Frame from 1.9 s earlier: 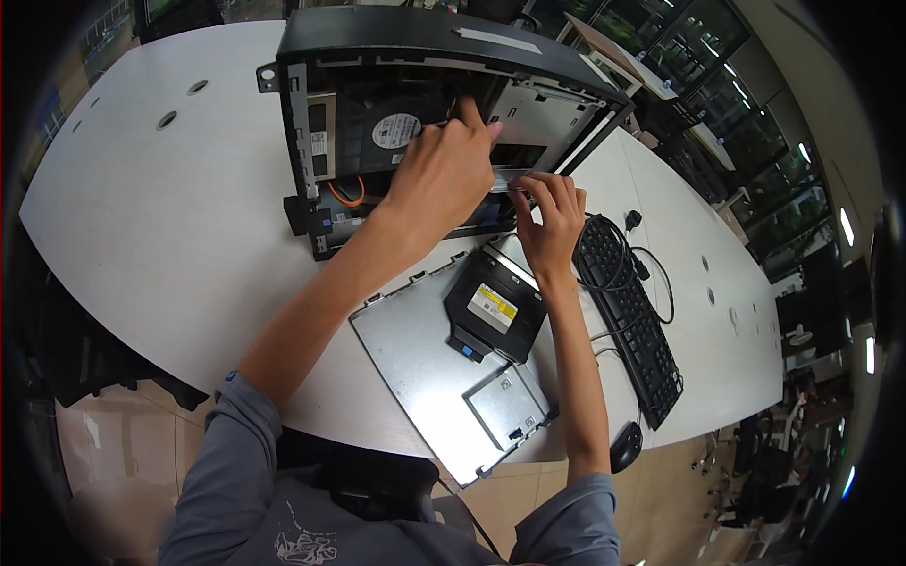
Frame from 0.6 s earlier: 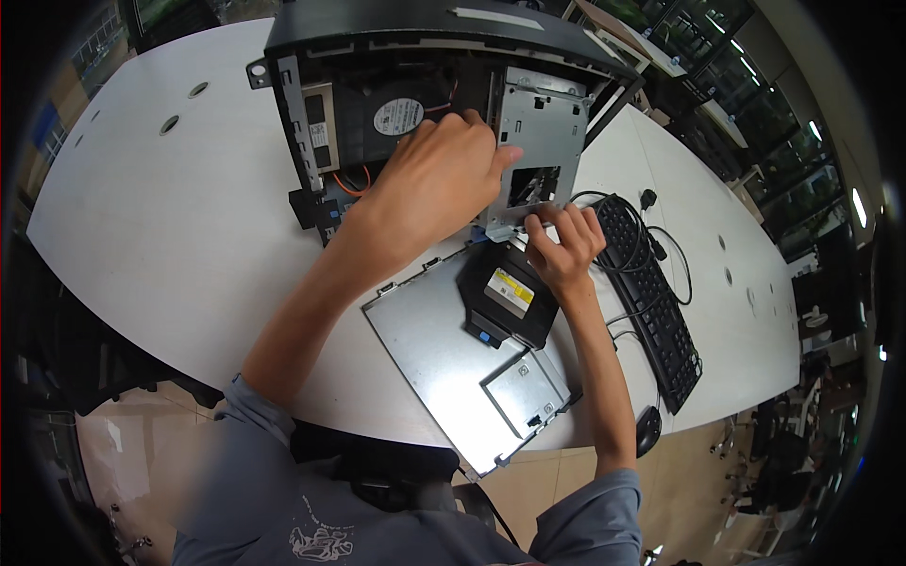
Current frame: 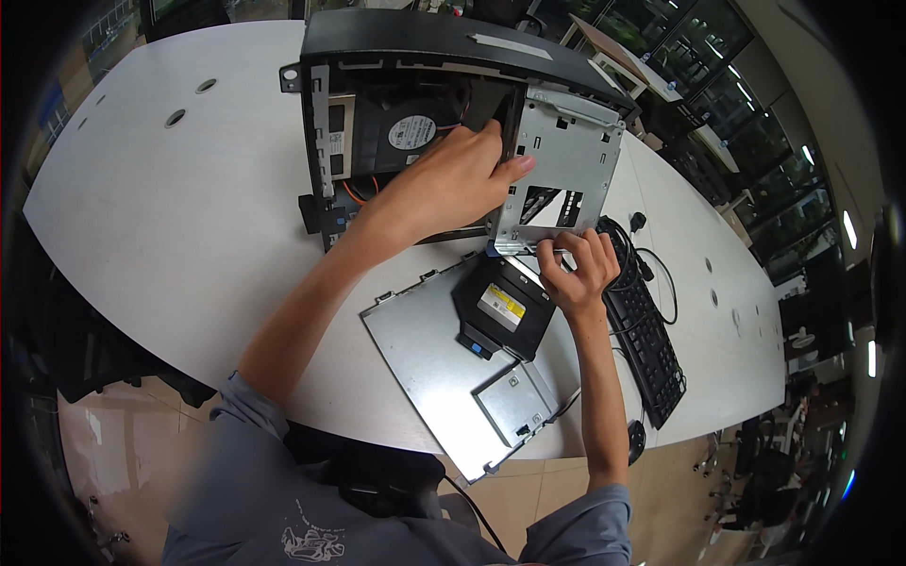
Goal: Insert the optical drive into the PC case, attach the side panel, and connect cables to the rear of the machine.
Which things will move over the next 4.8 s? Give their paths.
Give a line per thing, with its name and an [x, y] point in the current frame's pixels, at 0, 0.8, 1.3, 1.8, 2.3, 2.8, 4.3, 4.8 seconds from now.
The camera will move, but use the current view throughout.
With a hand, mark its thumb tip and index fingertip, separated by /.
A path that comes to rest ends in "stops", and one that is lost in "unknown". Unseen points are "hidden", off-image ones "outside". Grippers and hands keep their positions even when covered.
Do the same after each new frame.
silver metal drive cage: [562, 170] [563, 174] [561, 174] [556, 165] [555, 157] [549, 152] [545, 132] [545, 137]
left hand: [530, 161]/[484, 169] [538, 154]/[494, 168] [535, 152]/[496, 158] [529, 146]/[491, 151] [523, 137]/[485, 142] [519, 132]/[484, 136] [516, 129]/[492, 104] [516, 157]/[494, 119]
right hand: [554, 249]/[541, 246] [564, 249]/[548, 247] [560, 250]/[553, 242] [559, 238]/[553, 230] [550, 225]/[548, 216] [586, 143]/[585, 112] [576, 122]/[562, 114] [569, 144]/[576, 135]

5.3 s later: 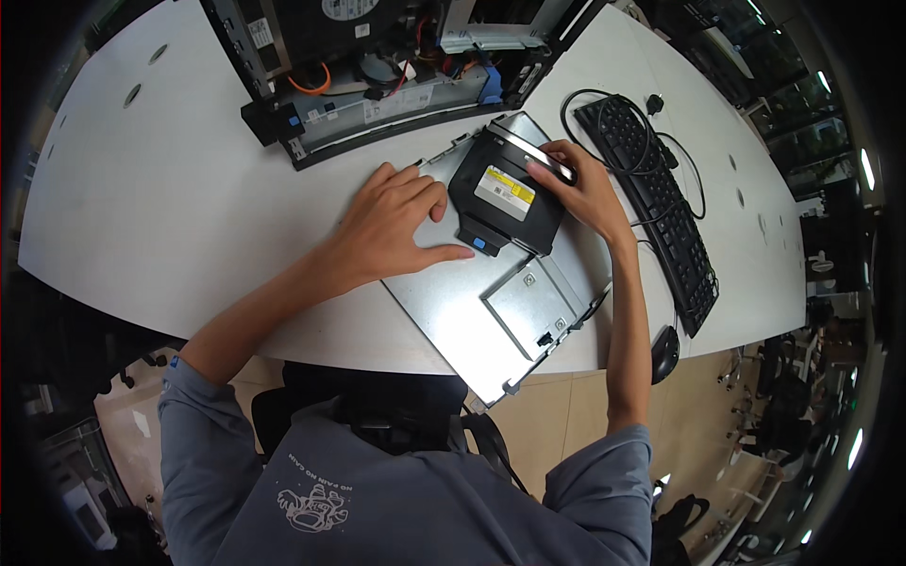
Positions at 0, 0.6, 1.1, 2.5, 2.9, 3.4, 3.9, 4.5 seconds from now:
black desktop PC case: [396, 42] [396, 42] [396, 42] [396, 42] [396, 42] [396, 42] outside [409, 2]
black optical drive with yellow label: [507, 192] [536, 155] [490, 150] outside outside outside outside outside
left hand: [462, 244]/[433, 215] [460, 228]/[443, 217] [406, 165]/[404, 194] outside/[431, 10] [416, 7]/outside outside outside/[404, 2] outside
right hand: [539, 156]/[548, 151] [595, 140]/[583, 152] [561, 163]/[561, 170] [580, 25]/[595, 14] [569, 18]/[591, 12] [569, 15]/[622, 8] outside outside

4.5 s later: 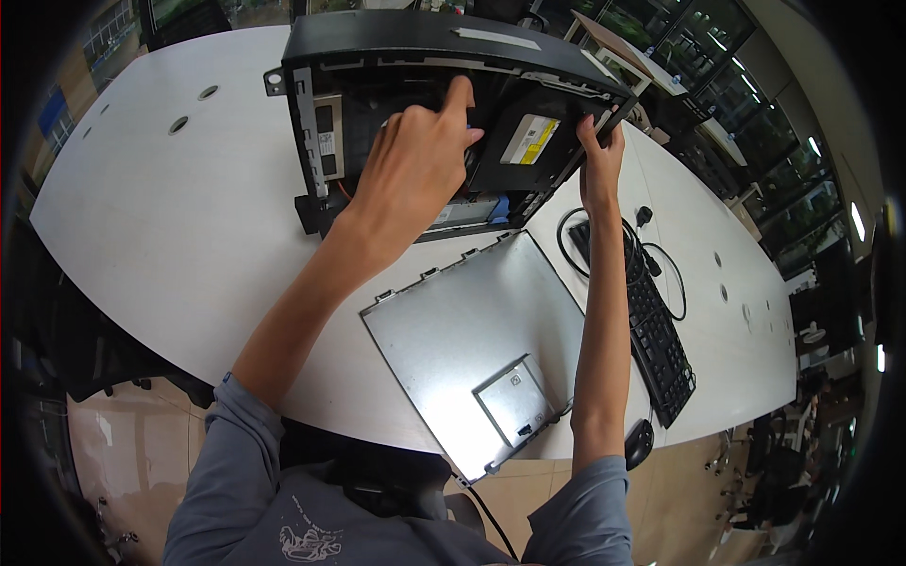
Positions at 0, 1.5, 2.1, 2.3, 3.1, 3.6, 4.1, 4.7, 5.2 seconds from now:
black optical drive with yellow label: [529, 139] [501, 135] [505, 136] [507, 135] [512, 139] [514, 138] [523, 139] stops
left hand: [472, 132]/[456, 115] [445, 119]/[424, 114] [479, 115]/[437, 113] [482, 112]/[442, 110] [483, 118]/[455, 107] [487, 131]/[460, 106] [496, 132]/[472, 107] [490, 128]/[468, 105] [489, 130]/[458, 108]
right hand: [576, 114]/[581, 104] [550, 127]/[577, 122] [571, 122]/[578, 122] [574, 123]/[580, 127] [588, 114]/[579, 133] [589, 114]/[585, 140] [595, 114]/[586, 141] [596, 113]/[590, 144] [594, 110]/[584, 140]

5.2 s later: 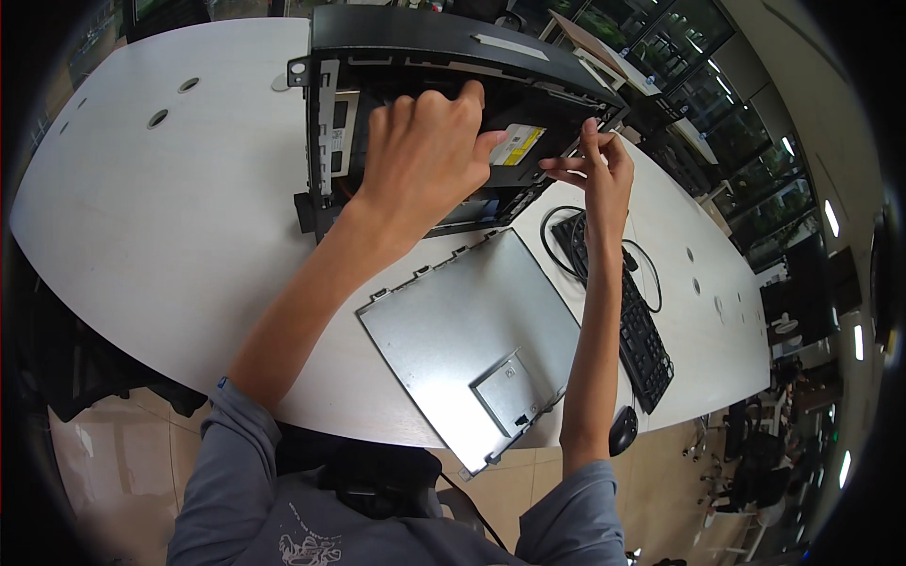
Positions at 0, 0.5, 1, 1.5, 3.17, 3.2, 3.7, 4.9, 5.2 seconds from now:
black desktop PC case: [449, 127] [449, 127] [449, 127] [449, 127] [448, 134] [448, 135] [450, 133] [452, 142] [441, 158]
black optical drive with yellow label: [518, 143] [506, 142] [508, 140] [521, 142] [530, 140] [529, 140] [536, 140] [545, 148] [543, 148]
left hand: [491, 134]/[461, 110] [476, 129]/[447, 104] [487, 130]/[457, 105] [497, 129]/[471, 107] [488, 126]/[453, 115] [482, 127]/[448, 117] [478, 119]/[453, 128] [485, 128]/[463, 125] [436, 249]/[425, 233]
right hand: [588, 117]/[574, 144] [580, 120]/[568, 147] [577, 116]/[566, 142] [558, 146]/[586, 134] [568, 132]/[565, 127] [569, 132]/[564, 127] [556, 133]/[567, 123] [548, 151]/[613, 114] [572, 215]/[589, 192]

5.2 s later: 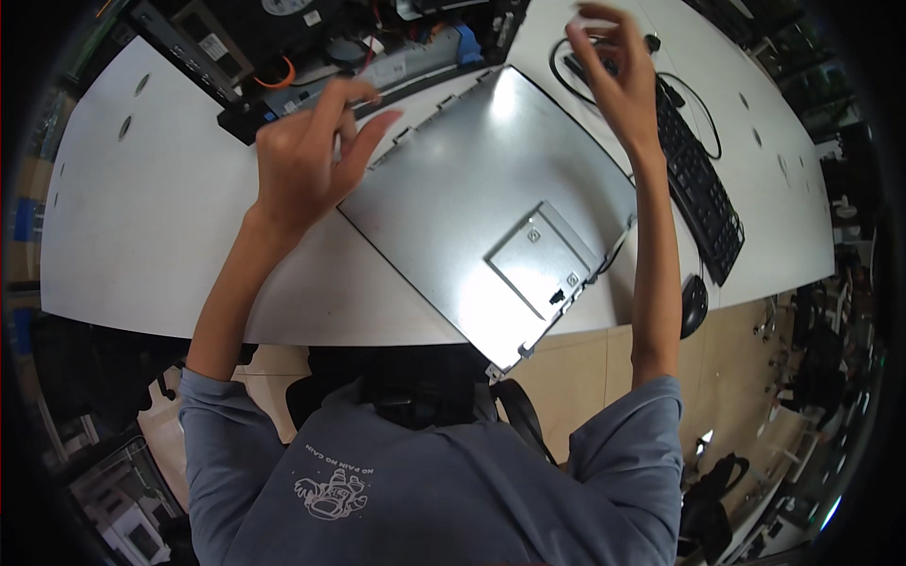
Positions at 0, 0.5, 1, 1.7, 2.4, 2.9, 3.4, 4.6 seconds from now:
metal PC side panel: [488, 209] [495, 214] [489, 223] [502, 195] [479, 193] [473, 195] [466, 191] [451, 191]
left hand: [396, 109]/[373, 95] [372, 187]/[353, 176] [439, 323]/[458, 273] [413, 270]/[391, 276] [402, 307]/[361, 272] [386, 291]/[341, 255] [361, 277]/[315, 229] [336, 280]/[312, 210]
right hand: [573, 34]/[588, 5] [547, 132]/[559, 109] [575, 131]/[597, 131] [603, 112]/[600, 92] [666, 99]/[608, 112] [647, 113]/[599, 102] [645, 97]/[603, 110] [649, 101]/[584, 101]

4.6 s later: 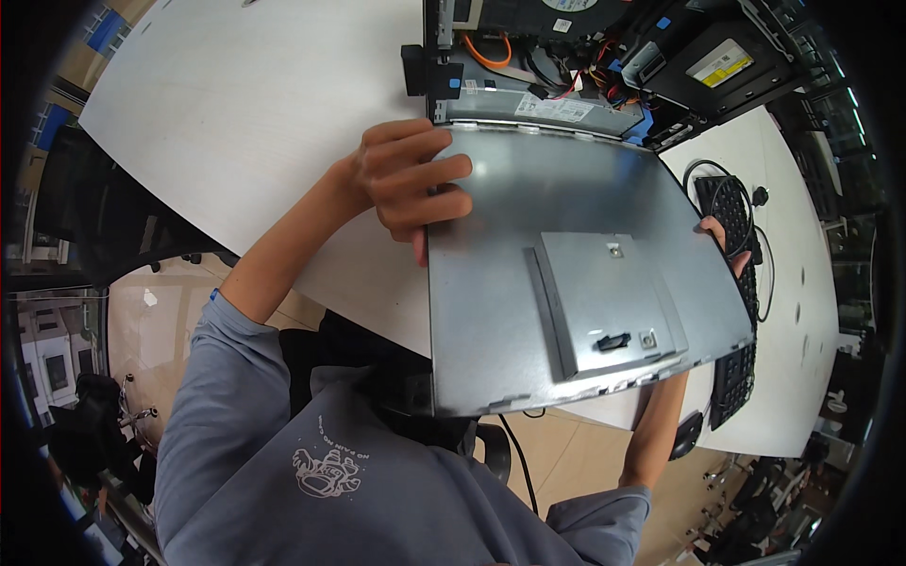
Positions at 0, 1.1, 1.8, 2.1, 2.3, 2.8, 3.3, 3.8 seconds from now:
black desktop PC case: [606, 35] [606, 35] outside outside outside [592, 12] [593, 17] [567, 41]
metal PC side panel: [573, 248] [600, 54] [581, 40] [587, 38] [592, 39] [586, 45] [588, 44] [562, 50]
left hand: [437, 277]/[439, 193] [450, 57]/[369, 2] outside outside outside outside outside [429, 74]/[414, 25]
right hand: [747, 251]/[700, 224] [680, 163]/[748, 131] unknown

